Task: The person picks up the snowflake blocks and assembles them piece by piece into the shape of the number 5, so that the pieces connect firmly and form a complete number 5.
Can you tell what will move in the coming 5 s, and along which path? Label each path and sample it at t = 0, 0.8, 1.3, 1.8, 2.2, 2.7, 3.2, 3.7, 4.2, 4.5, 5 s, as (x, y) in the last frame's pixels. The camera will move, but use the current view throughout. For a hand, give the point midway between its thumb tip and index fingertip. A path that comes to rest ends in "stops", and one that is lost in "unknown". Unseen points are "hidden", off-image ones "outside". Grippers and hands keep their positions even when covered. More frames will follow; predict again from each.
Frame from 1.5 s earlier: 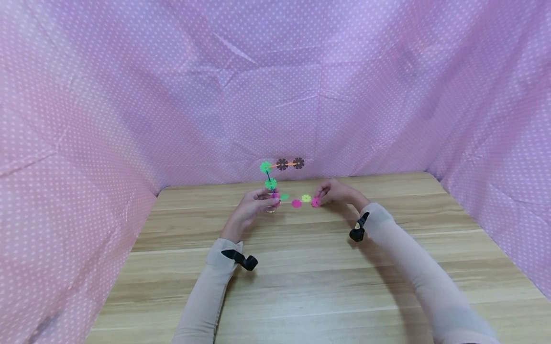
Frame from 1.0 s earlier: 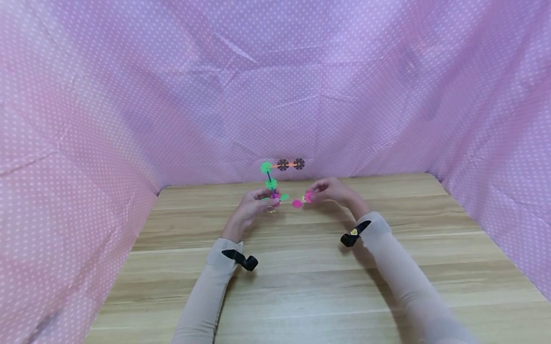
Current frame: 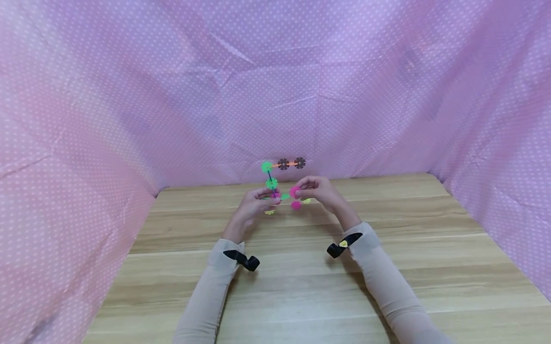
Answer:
multicolored snowflake block assembly: (272, 183) (273, 182) (271, 182) (273, 183) (273, 183) (273, 184) (269, 191) (263, 190) (258, 187) (259, 189) (260, 191)
pink snowflake block: (295, 192) (294, 192) (293, 190) (295, 191) (295, 192) (294, 192) (290, 193) (285, 190) (280, 189) (281, 192) (282, 195)
right hand: (294, 192) (293, 192) (293, 190) (293, 191) (294, 192) (293, 192) (289, 195) (292, 191) (301, 192) (306, 197) (306, 200)

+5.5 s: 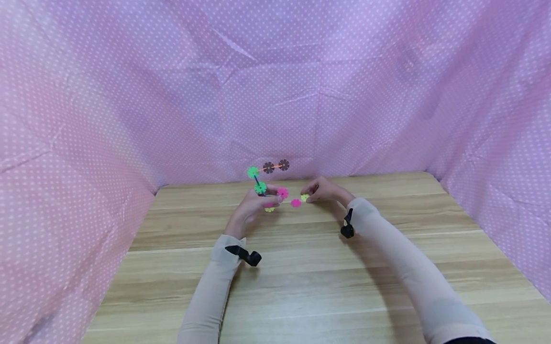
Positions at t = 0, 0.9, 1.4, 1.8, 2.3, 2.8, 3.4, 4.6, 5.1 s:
yellow snowflake block: (305, 198) (308, 200) (299, 194) (293, 193) (289, 193) (285, 191) (283, 189) (281, 188) (286, 194)
left hand: (280, 196) (278, 194) (276, 192) (275, 192) (276, 191) (276, 190) (273, 187) (272, 186) (277, 189)
right hand: (304, 198) (305, 201) (299, 195) (293, 194) (289, 194) (286, 193) (283, 191) (278, 187) (281, 191)

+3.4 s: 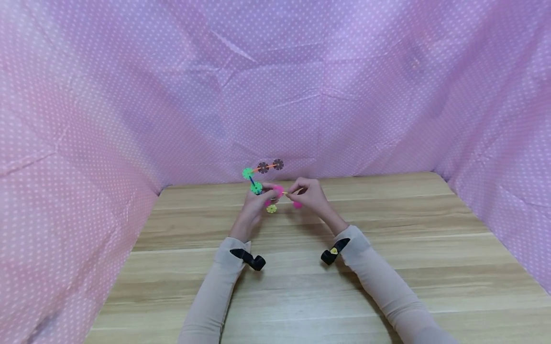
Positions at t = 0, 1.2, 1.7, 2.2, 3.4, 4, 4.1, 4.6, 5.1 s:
multicolored snowflake block assembly: (257, 188) (255, 187) (260, 192) (267, 204) (268, 216) (267, 220) stops
pink snowflake block: (278, 190) (277, 189) (282, 195) (288, 201) (277, 196) (276, 201) stops
yellow snowflake block: (286, 193) (284, 192) (289, 197) (294, 203) (281, 190) (278, 194) stops
left hand: (276, 190) (275, 189) (280, 193) (261, 178) (275, 197) stops
right hand: (286, 194) (281, 190) (284, 194) (289, 200) (298, 199) (297, 206) (297, 207) (298, 207) (298, 203)

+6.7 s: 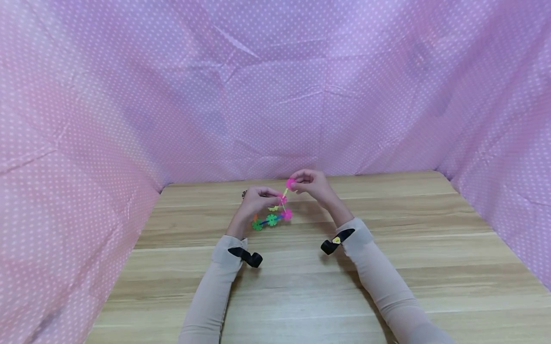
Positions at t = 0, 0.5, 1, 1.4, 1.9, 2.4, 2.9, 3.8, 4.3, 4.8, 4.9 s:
multicolored snowflake block assembly: (272, 220) (272, 220) (271, 221) (272, 225) (272, 225) (273, 226) (272, 227) (267, 226) (263, 228) stops
pink snowflake block: (282, 200) (283, 200) (282, 201) (281, 204) (280, 204) (282, 205) (281, 206) (268, 203) (265, 206) stops
yellow snowflake block: (285, 192) (285, 192) (285, 194) (285, 195) (284, 195) (285, 195) (285, 198) (268, 194) (267, 197) stops
pink snowflake block: (290, 183) (290, 184) (289, 185) (288, 187) (287, 188) (287, 189) (286, 191) (269, 186) (267, 189) stops
left hand: (279, 199) (279, 199) (280, 197) (283, 197) (283, 198) (283, 198) (284, 200) (270, 192) (267, 193) stops
right hand: (289, 183) (287, 185) (287, 186) (285, 187) (285, 186) (285, 187) (284, 190) (281, 192) (276, 204) (271, 208) (271, 209)

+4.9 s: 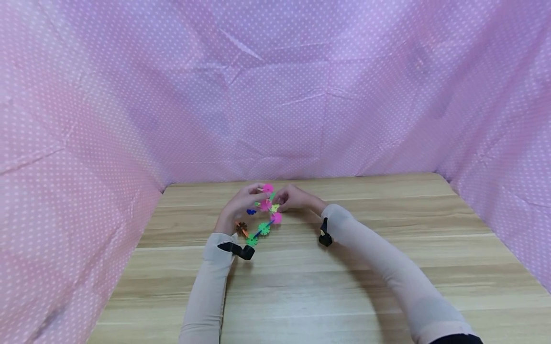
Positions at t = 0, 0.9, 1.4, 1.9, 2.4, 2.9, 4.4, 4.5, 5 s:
multicolored snowflake block assembly: (264, 228) (268, 230) (270, 231) (271, 230) (270, 230) (272, 231) (275, 237) stops
pink snowflake block: (266, 205) (272, 207) (275, 208) (273, 208) (273, 207) (274, 208) (275, 213) stops
yellow snowflake block: (267, 197) (274, 200) (276, 201) (275, 200) (274, 200) (275, 200) (276, 205) stops
pink snowflake block: (268, 189) (275, 191) (278, 192) (277, 191) (276, 191) (276, 192) (277, 197) stops
yellow snowflake block: (275, 207) (291, 205) (293, 194) (287, 191) stops
left hand: (268, 193) (275, 195) (278, 196) (276, 193) (274, 191) (274, 192) (276, 196) stops
right hand: (273, 209) (290, 206) (292, 195) (288, 191) (286, 191) stops

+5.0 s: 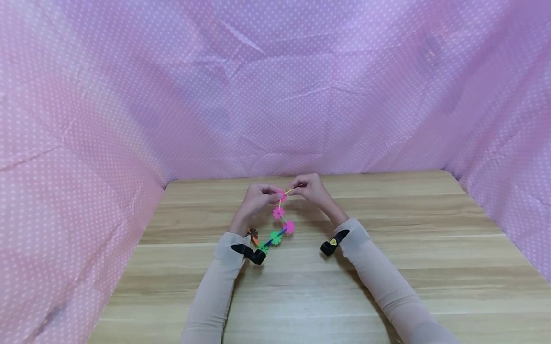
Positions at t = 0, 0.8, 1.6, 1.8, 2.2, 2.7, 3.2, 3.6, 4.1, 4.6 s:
multicolored snowflake block assembly: (276, 238) (270, 238) (265, 235) (265, 235) (265, 235) stops
pink snowflake block: (278, 213) (273, 213) (263, 210) (263, 210) (263, 211) (267, 211) stops
yellow snowflake block: (280, 204) (275, 204) (262, 201) (263, 201) (263, 202) (268, 203) (271, 202) stops
pink snowflake block: (282, 196) (277, 196) (263, 193) (264, 193) (265, 194) (271, 196) (274, 197) stops
yellow snowflake block: (288, 191) (282, 192) (268, 187) (268, 187) (269, 188) (274, 189) (279, 189) stops
green snowflake block: hidden hidden (274, 194) (274, 194) (274, 194) (288, 196) (294, 190) (291, 182) (288, 184) (287, 183)
left hand: (280, 195) (275, 195) (260, 191) (260, 191) (261, 192) (268, 193) (274, 190) (278, 191) stops
right hand: (287, 192) (283, 193) (277, 195) (273, 195) (271, 197) (286, 198) (293, 188) (290, 180) (287, 181) (286, 182)

